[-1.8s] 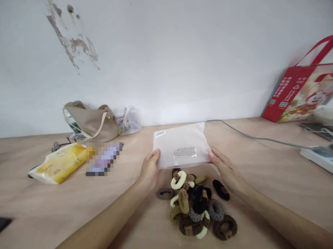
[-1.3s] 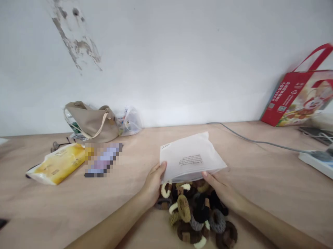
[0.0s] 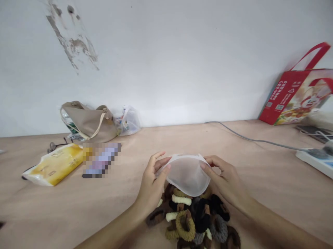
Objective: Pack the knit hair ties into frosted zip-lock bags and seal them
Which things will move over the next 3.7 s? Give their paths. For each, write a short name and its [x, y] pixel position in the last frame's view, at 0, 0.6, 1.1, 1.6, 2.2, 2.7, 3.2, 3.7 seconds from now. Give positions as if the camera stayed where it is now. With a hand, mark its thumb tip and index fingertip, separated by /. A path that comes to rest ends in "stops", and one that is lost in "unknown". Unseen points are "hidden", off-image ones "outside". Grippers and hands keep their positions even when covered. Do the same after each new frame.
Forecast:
gray knit hair tie: [156, 217] [156, 217] [162, 210] [164, 205] hidden hidden hidden hidden
dark brown knit hair tie: [232, 239] [232, 239] [232, 241] [206, 205] [183, 173] hidden hidden hidden
olive knit hair tie: [185, 225] [185, 225] [185, 225] [185, 225] [191, 227] [187, 176] [184, 168] hidden
gray knit hair tie: [219, 228] [219, 228] [219, 228] [219, 228] [214, 231] [211, 230] [196, 172] [182, 166]
black knit hair tie: [220, 207] [220, 207] [220, 207] [220, 207] [220, 207] [220, 207] [217, 203] [215, 200]
olive knit hair tie: [173, 234] [173, 234] [173, 234] [173, 234] [173, 234] [173, 234] [180, 218] [187, 203]
left hand: [170, 162]/[165, 154] [167, 160]/[168, 158] [154, 224]/[165, 223] [158, 210]/[167, 213] [180, 234]/[193, 236] [182, 200]/[192, 197] [177, 234]/[189, 235] [178, 213]/[185, 212]
right hand: [203, 164]/[202, 169] [202, 167]/[196, 167] outside/[233, 244] unknown

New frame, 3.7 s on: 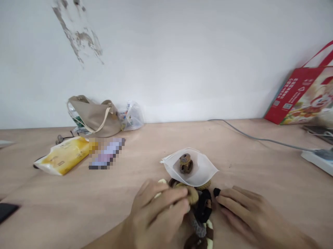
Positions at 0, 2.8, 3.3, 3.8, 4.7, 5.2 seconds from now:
cream knit hair tie: [162, 183] [181, 176] [182, 170] [182, 170] hidden hidden
cream knit hair tie: [185, 194] [185, 194] [185, 194] [185, 194] [185, 194] [190, 221]
black knit hair tie: hidden [212, 206] [212, 206] [206, 211] [204, 168] [204, 168]
gray knit hair tie: hidden [201, 200] [201, 200] [201, 200] [202, 199] [193, 166]
left hand: [182, 203]/[188, 202] [173, 198]/[181, 195] [190, 228]/[197, 227] [180, 193]/[186, 197] [182, 194]/[191, 194] [190, 230]/[193, 231]
right hand: [228, 209]/[216, 207] [220, 195]/[204, 188] unknown

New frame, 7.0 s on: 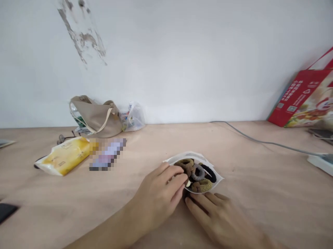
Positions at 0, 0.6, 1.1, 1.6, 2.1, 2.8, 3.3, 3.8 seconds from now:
frosted zip-lock bag: [195, 173] [190, 166] [195, 168] [191, 166] [171, 186] [203, 208] [193, 205] [199, 210]
left hand: [182, 180]/[190, 180] [169, 163]/[173, 167] [165, 158]/[166, 164] [162, 154]/[162, 152] [168, 169]/[160, 159] [177, 220]/[187, 219] [211, 224]/[214, 243] [223, 248]/[206, 189]
right hand: [198, 209]/[187, 203] [216, 175]/[208, 169] [231, 159]/[225, 163] [236, 154]/[229, 150] [178, 166]/[175, 172] [240, 193]/[232, 196] [221, 180]/[217, 181] [213, 184]/[203, 169]

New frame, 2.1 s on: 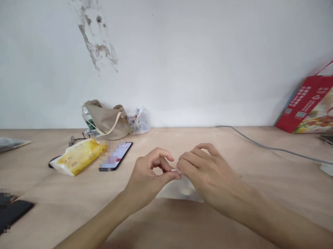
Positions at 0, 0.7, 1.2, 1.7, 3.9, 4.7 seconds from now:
frosted zip-lock bag: [182, 188] [213, 212] [201, 209] [209, 213] [205, 200] [208, 197]
left hand: [178, 172]/[171, 162] [188, 222]/[198, 222] [221, 229]/[224, 248] outside/[216, 193] [231, 224]/[235, 231] [189, 218]/[195, 216]
right hand: [188, 169]/[185, 175] [250, 199]/[241, 202] [229, 186]/[225, 186] [222, 189]/[211, 173] [245, 209]/[242, 203] [242, 210]/[243, 203]

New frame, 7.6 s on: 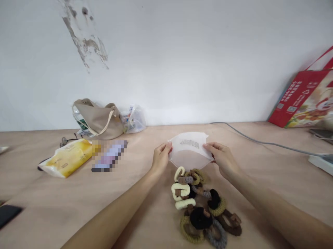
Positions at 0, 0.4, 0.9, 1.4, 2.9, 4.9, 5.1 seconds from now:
frosted zip-lock bag: [190, 149] [189, 145] [190, 155] [194, 165] stops
left hand: [170, 141]/[172, 145] [171, 139]/[176, 142] [173, 143]/[179, 155] [172, 154]/[180, 161] [193, 204]/[204, 204] unknown
right hand: [204, 144]/[203, 144] [202, 143]/[201, 142] [205, 157]/[201, 159] [212, 168]/[206, 171] [249, 226]/[246, 232] [229, 201]/[219, 202] [229, 177]/[217, 172]

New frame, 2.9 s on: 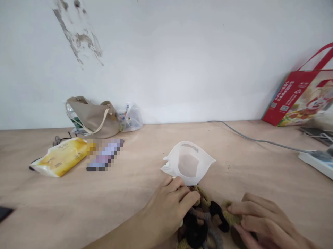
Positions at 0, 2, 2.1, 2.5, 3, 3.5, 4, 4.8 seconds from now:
right hand: [239, 220]/[237, 226] [222, 197]/[212, 199] [221, 174]/[210, 169] unknown

